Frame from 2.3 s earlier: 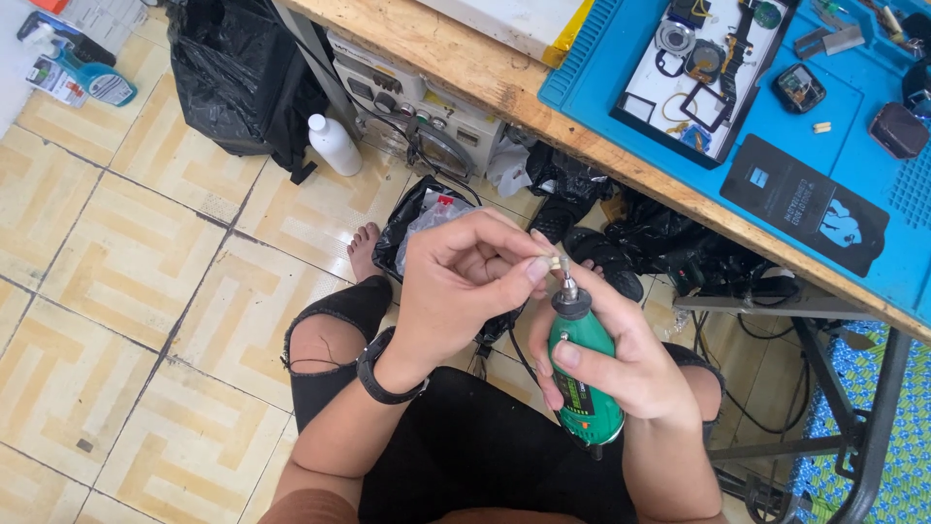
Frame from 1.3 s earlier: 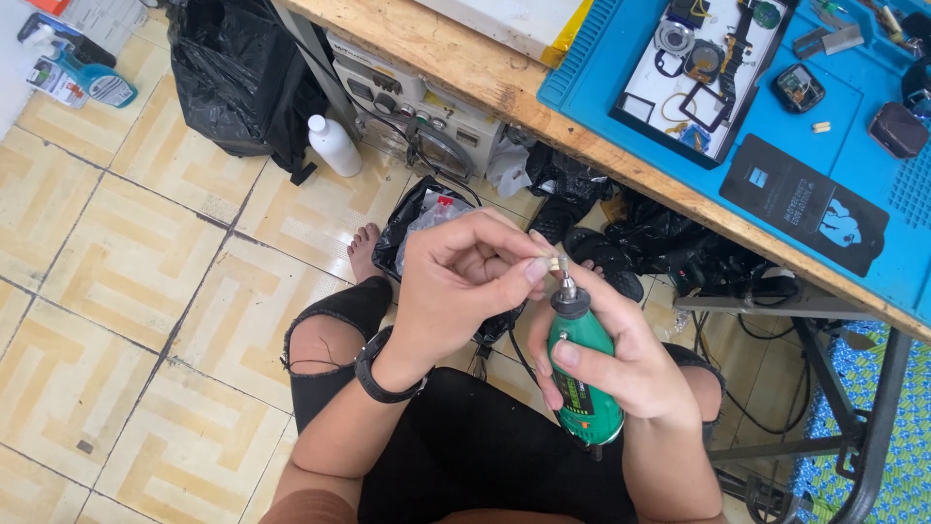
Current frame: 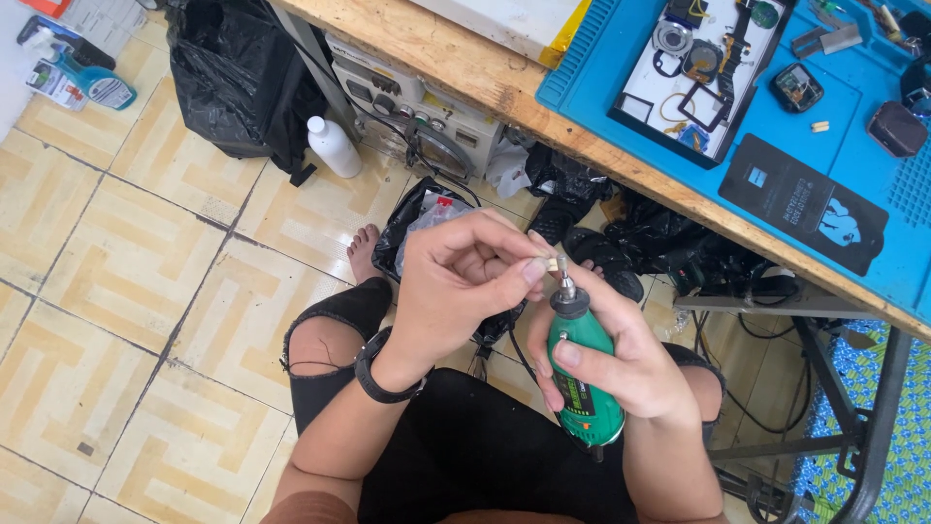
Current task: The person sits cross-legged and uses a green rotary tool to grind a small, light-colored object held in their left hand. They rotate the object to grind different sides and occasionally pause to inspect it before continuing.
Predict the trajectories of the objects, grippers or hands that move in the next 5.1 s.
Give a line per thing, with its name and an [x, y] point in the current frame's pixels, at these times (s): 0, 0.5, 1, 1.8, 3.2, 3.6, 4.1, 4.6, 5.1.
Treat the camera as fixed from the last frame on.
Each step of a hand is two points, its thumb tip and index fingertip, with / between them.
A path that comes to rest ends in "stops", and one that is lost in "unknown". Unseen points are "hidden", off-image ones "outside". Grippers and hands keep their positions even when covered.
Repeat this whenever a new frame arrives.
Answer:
green rotary tool: [585, 368] [584, 368] [584, 368] [581, 368] [581, 368] [583, 368] [584, 369] [616, 314] [618, 320]
small cream-colored piece: [551, 265] [552, 265] [552, 264] [552, 263] [552, 262] [552, 262] [552, 263] [580, 284] [588, 296]
left hand: [540, 268]/[538, 257] [538, 268]/[537, 257] [539, 267]/[538, 256] [539, 267]/[538, 255] [539, 267]/[538, 256] [540, 267]/[539, 256] [540, 270]/[538, 259] [565, 292]/[570, 276] [573, 302]/[582, 287]
right hand: [556, 353]/[530, 243] [555, 351]/[527, 244] [556, 350]/[527, 242] [555, 350]/[527, 247] [554, 352]/[527, 248] [553, 351]/[529, 245] [554, 352]/[530, 246] [586, 293]/[621, 205] [595, 296]/[610, 218]

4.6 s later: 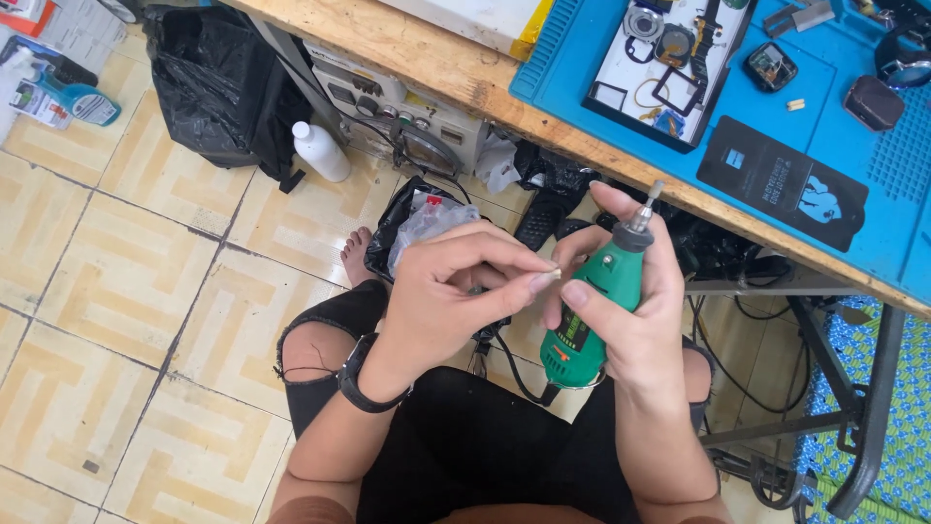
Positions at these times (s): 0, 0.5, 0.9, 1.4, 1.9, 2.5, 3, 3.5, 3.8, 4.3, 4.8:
green rotary tool: [596, 301] [598, 308] [570, 359] [564, 367] [559, 361] [561, 352] [540, 307] [541, 317] [526, 317] [611, 312] [560, 355]
small cream-colored piece: [554, 274] [560, 286] [526, 267] [524, 265] [527, 259] [528, 252] [696, 225] [800, 107] [808, 116] [820, 132] [820, 132]
small cream-colored piece: [796, 105] [796, 105] [796, 105] [796, 105] [796, 105] [796, 105] [796, 105] [796, 105] [796, 105] [544, 225] [527, 251]
left hand: [544, 283]/[548, 266] [553, 292]/[561, 277] [516, 266]/[515, 274] [517, 271]/[516, 267] [516, 265]/[517, 262] [519, 259]/[517, 255] [691, 223]/[693, 220] [819, 93]/[784, 100] [797, 103]/[786, 103] [547, 235]/[560, 201] [516, 259]/[517, 246]
right hand: [565, 282]/[597, 193] [574, 285]/[586, 206] [530, 363]/[521, 239] [527, 361]/[515, 237] [522, 353]/[512, 230] [522, 349]/[514, 225] [498, 286]/[492, 257] [502, 288]/[484, 248] [492, 284]/[500, 298] [570, 286]/[545, 189] [527, 340]/[501, 232]

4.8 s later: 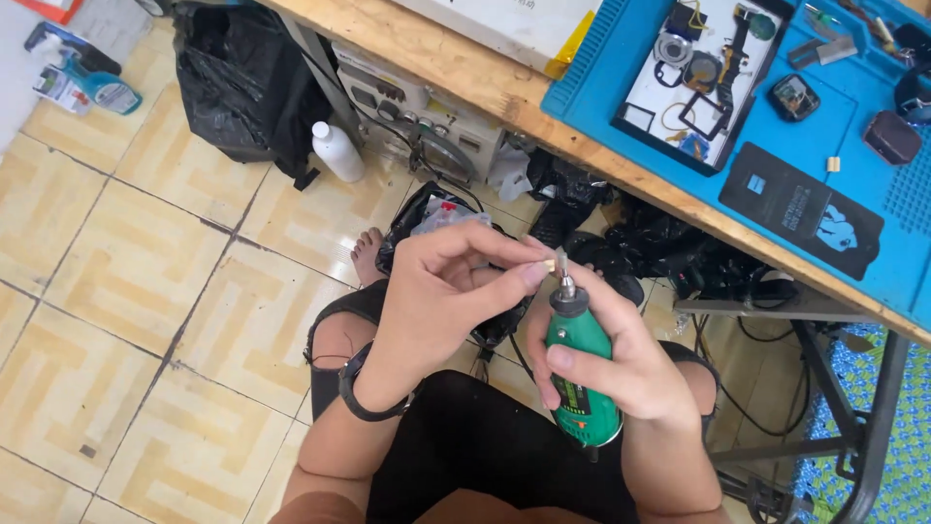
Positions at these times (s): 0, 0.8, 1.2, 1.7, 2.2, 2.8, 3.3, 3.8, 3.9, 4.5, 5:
green rotary tool: [580, 368] [597, 383] [594, 383] [594, 385] [594, 385] [592, 385] [593, 385] [592, 386] [592, 386] [610, 395] [628, 411]
small cream-colored piece: [550, 265] [572, 281] [571, 281] [571, 284] [572, 286] [570, 287] [570, 287] [571, 289] [571, 289] [593, 306] [603, 318]
left hand: [540, 273]/[542, 260] [561, 291]/[557, 278] [560, 292]/[556, 279] [558, 295]/[554, 281] [557, 295]/[553, 282] [557, 296]/[556, 285] [558, 298]/[556, 286] [558, 299]/[552, 289] [558, 300]/[553, 289] [582, 318]/[576, 308] [582, 346]/[591, 325]
right hand: [548, 351]/[527, 246] [562, 371]/[546, 264] [562, 371]/[548, 265] [562, 374]/[544, 267] [560, 372]/[543, 268] [559, 376]/[542, 271] [559, 375]/[541, 271] [559, 378]/[543, 273] [559, 379]/[543, 275] [582, 397]/[561, 274] [605, 412]/[573, 280]

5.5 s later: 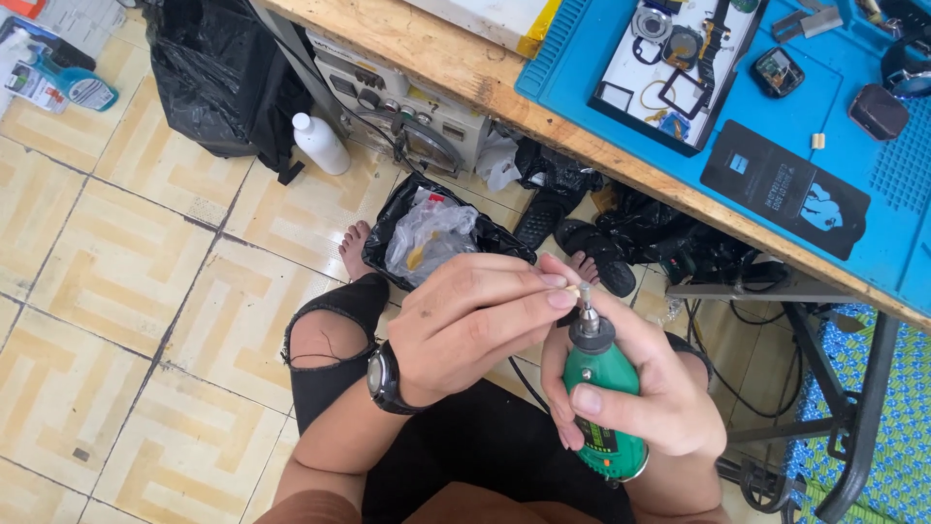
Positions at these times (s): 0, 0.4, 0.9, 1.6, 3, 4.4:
green rotary tool: [602, 399] [599, 397] [598, 394] [599, 386] [599, 386] [597, 375]
small cream-colored piece: [573, 291] [571, 289] [569, 287] [567, 279] [568, 280] [556, 273]
left hand: [554, 326]/[562, 298] [552, 325]/[559, 300] [550, 321]/[560, 297] [550, 306]/[555, 289] [551, 302]/[559, 289] [541, 283]/[538, 266]
right hand: [577, 394]/[549, 259] [569, 393]/[544, 257] [568, 391]/[545, 253] [566, 383]/[543, 246] [560, 379]/[543, 246] [564, 366]/[548, 238]

